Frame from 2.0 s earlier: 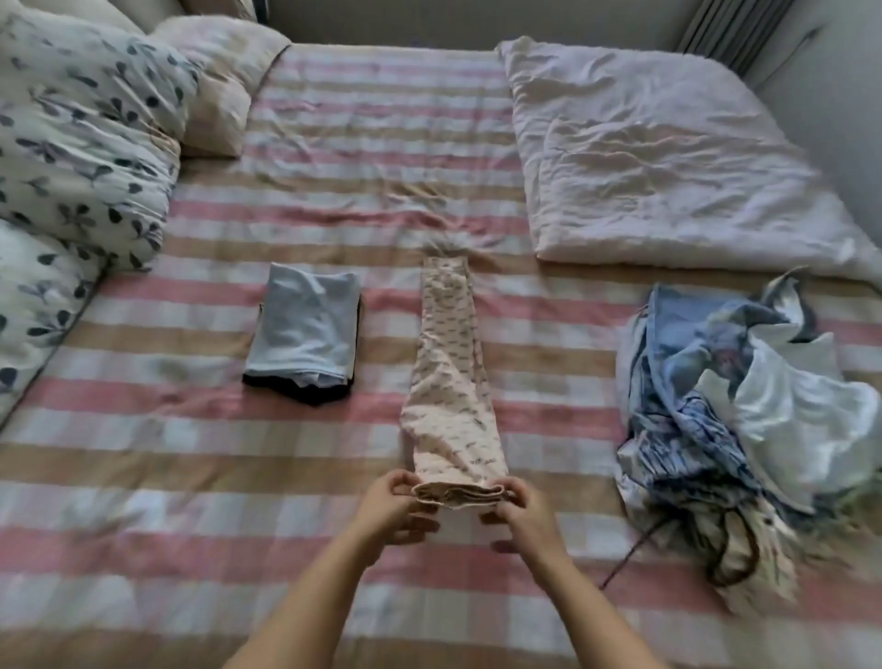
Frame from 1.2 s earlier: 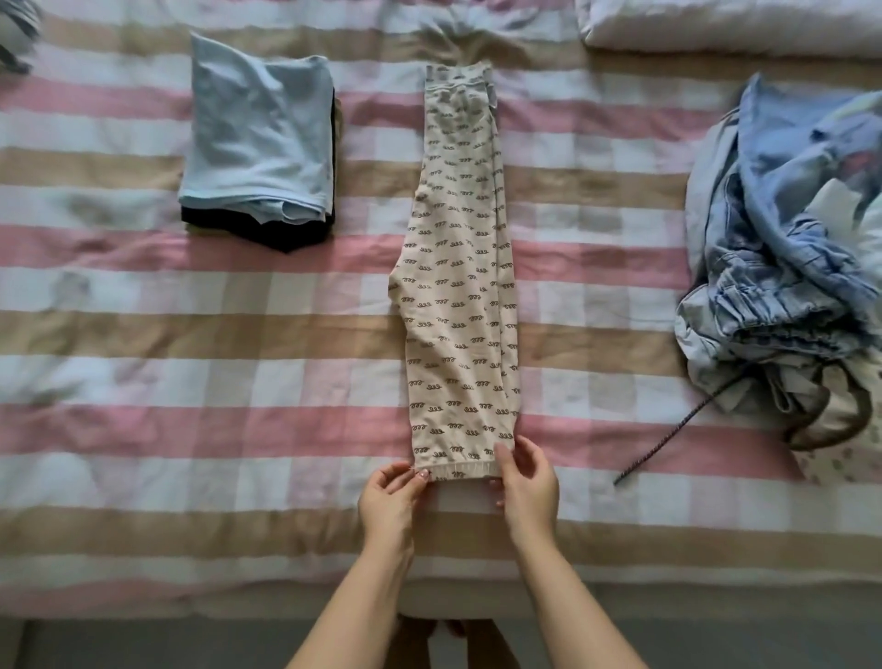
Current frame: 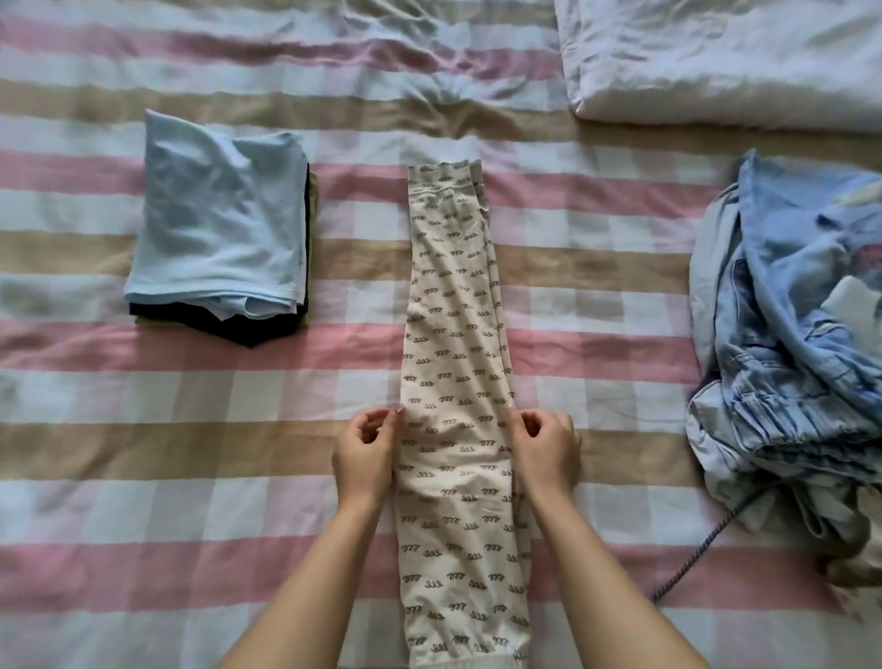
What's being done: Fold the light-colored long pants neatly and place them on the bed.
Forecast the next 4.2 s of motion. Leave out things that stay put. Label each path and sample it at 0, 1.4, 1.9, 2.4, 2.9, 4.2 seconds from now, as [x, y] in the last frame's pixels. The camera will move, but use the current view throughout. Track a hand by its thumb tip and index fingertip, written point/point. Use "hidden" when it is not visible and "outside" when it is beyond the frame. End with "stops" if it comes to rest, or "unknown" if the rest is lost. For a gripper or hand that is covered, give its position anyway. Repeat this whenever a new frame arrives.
cream patterned long pants: [456, 407] [456, 375] [438, 341] [454, 402] [456, 420] [461, 372]
left hand: [400, 408]/[397, 413] [426, 175]/[414, 178] [506, 357]/[502, 327] [471, 490]/[474, 468] [414, 646]/[433, 618] [419, 398]/[421, 421]
right hand: [509, 405]/[513, 417] [474, 168]/[485, 180] [474, 231]/[466, 218] [506, 400]/[496, 379] [526, 640]/[509, 613] [501, 391]/[498, 410]

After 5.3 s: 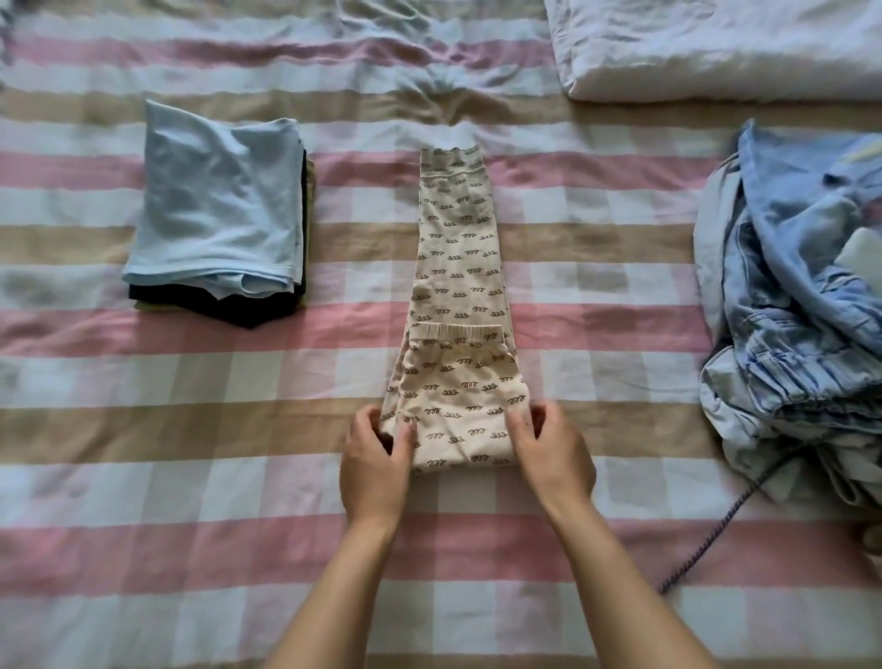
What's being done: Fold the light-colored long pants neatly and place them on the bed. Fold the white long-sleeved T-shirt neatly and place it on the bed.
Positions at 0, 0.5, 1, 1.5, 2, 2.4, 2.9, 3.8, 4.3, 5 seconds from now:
cream patterned long pants: [460, 338] [469, 449] [477, 425] [468, 427] [477, 505] [473, 510] [473, 519] [219, 188] [224, 215] [224, 215]
left hand: [406, 420]/[385, 414] [412, 595]/[381, 566] [464, 437]/[465, 401] [445, 270]/[439, 262] [440, 530]/[446, 538] [471, 531]/[480, 487] [441, 527]/[414, 510] [159, 172]/[147, 165] [150, 294]/[146, 310] [812, 290]/[795, 293]
right hand: [509, 404]/[522, 417] [536, 586]/[541, 583] [510, 416]/[507, 391] [482, 269]/[479, 266] [526, 528]/[516, 533] [490, 523]/[484, 471] [500, 534]/[520, 518] [234, 176]/[235, 170] [279, 282]/[290, 276] outside/[874, 310]

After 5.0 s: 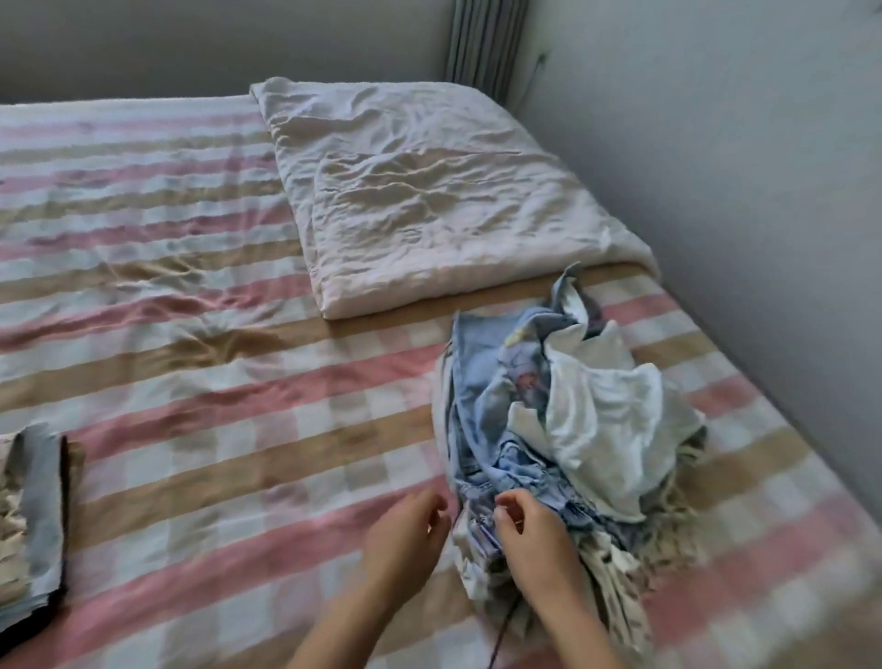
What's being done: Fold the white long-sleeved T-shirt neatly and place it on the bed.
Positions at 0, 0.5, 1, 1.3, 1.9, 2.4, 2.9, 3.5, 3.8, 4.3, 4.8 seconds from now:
white long-sleeved T-shirt: [613, 414] [613, 414] [596, 416] [594, 403] [245, 645] outside outside outside outside outside outside
left hand: [446, 502]/[445, 499] [549, 472]/[553, 467] [571, 432]/[565, 429] [528, 393]/[537, 396] outside outside outside outside outside outside outside
right hand: [496, 501]/[492, 498] [587, 483]/[586, 469] [624, 466]/[628, 457] [627, 433]/[635, 420] outside outside outside outside outside outside outside

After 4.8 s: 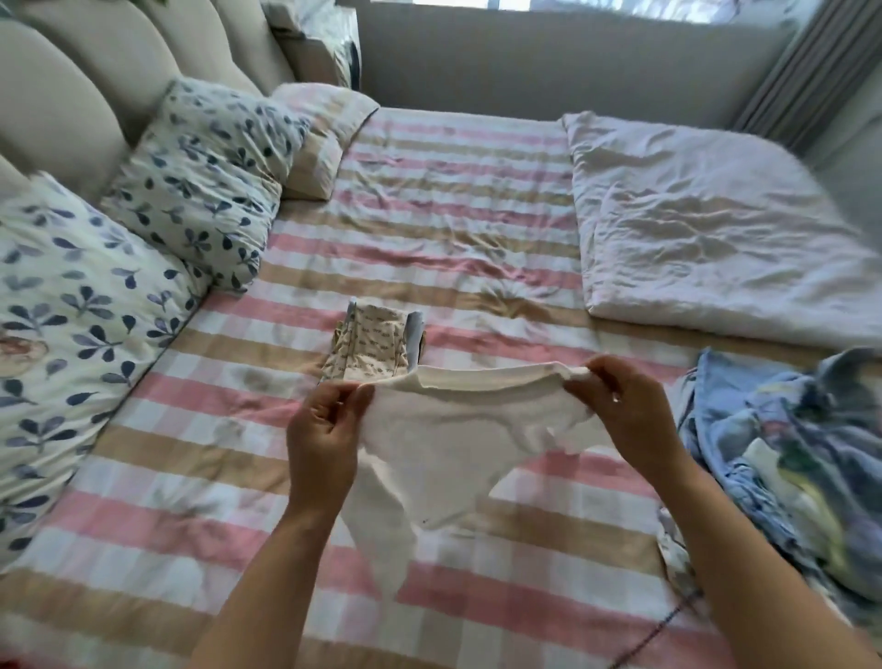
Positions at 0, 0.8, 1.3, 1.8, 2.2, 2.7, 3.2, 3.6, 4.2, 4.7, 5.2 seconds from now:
white long-sleeved T-shirt: [455, 441] [490, 658] [469, 548] [465, 500] [472, 503] [458, 501] [468, 520] [486, 516] [491, 514] [464, 522] [466, 526]
left hand: [366, 387]/[372, 391] [338, 471]/[328, 492] [410, 423]/[405, 427] [422, 396]/[416, 396] [465, 419]/[457, 391] [546, 491]/[570, 484] [554, 473]/[576, 473] [561, 471]/[574, 470] [598, 462]/[594, 441] [416, 581]/[420, 574] [383, 615]/[386, 599]
right hand: [560, 381]/[575, 388] [661, 520]/[681, 553] [549, 446]/[554, 455] [529, 410]/[536, 415] [494, 426]/[504, 399] [596, 559]/[598, 555] outside/[594, 638] [631, 642]/[626, 638] [743, 598]/[768, 599] outside/[526, 664] outside

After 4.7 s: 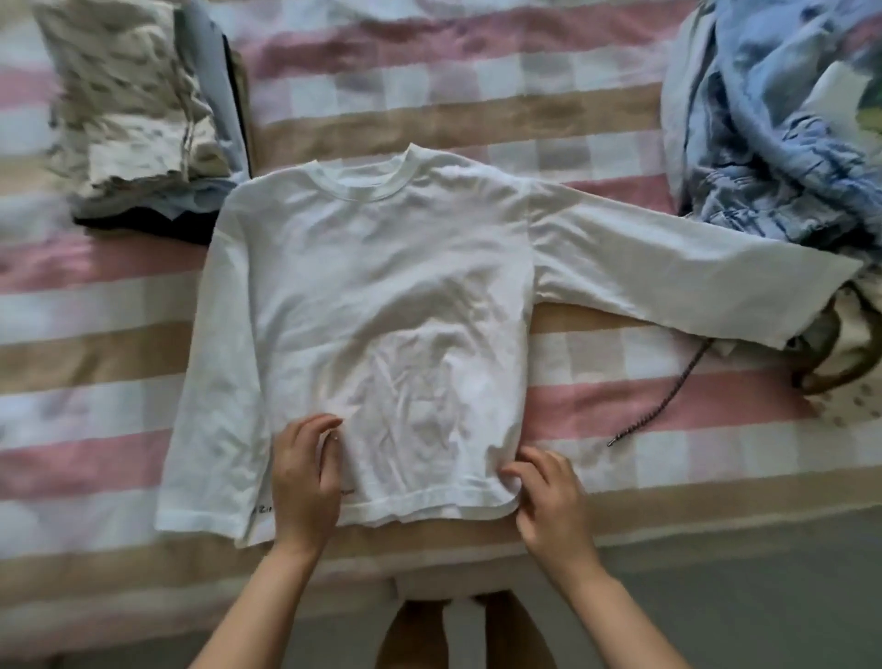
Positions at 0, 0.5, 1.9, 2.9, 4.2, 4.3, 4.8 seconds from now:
white long-sleeved T-shirt: [386, 338] [392, 342] [393, 341] [375, 348] [152, 329] [214, 343] [368, 338]
left hand: [333, 434]/[339, 423] [307, 483]/[305, 463] [390, 486]/[389, 458] [175, 494]/[160, 507] [129, 194]/[138, 197] [233, 207]/[247, 187] [245, 250]/[247, 221]
right hand: [521, 508]/[504, 475] [561, 492]/[554, 478] [584, 459]/[588, 454] [248, 404]/[257, 377] [86, 186]/[107, 212] [193, 177]/[204, 197] [450, 230]/[459, 218]

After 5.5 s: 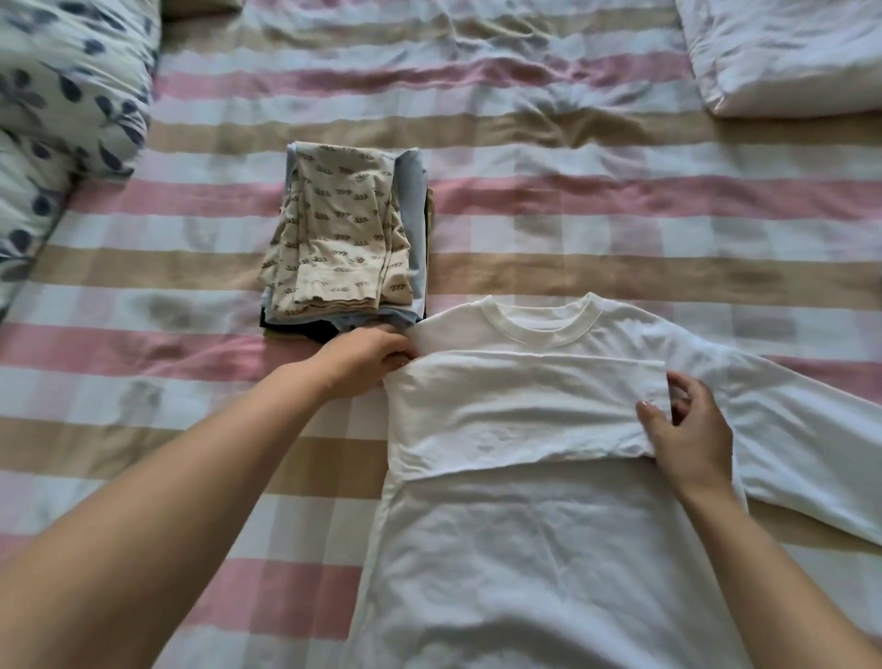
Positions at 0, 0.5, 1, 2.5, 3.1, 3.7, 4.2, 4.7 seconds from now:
white long-sleeved T-shirt: [544, 503] [538, 501] [557, 518] [592, 525] [537, 499] [535, 489] [533, 477] [534, 479]
left hand: [408, 358]/[416, 355] [464, 392]/[474, 363] [667, 462]/[682, 427] [577, 334]/[601, 338] [509, 419]/[515, 376] [476, 642]/[476, 624] outside outside
right hand: [642, 400]/[661, 369] [590, 418]/[596, 376] [801, 467]/[791, 434] [755, 412]/[744, 400] [593, 417]/[604, 366] outside outside outside

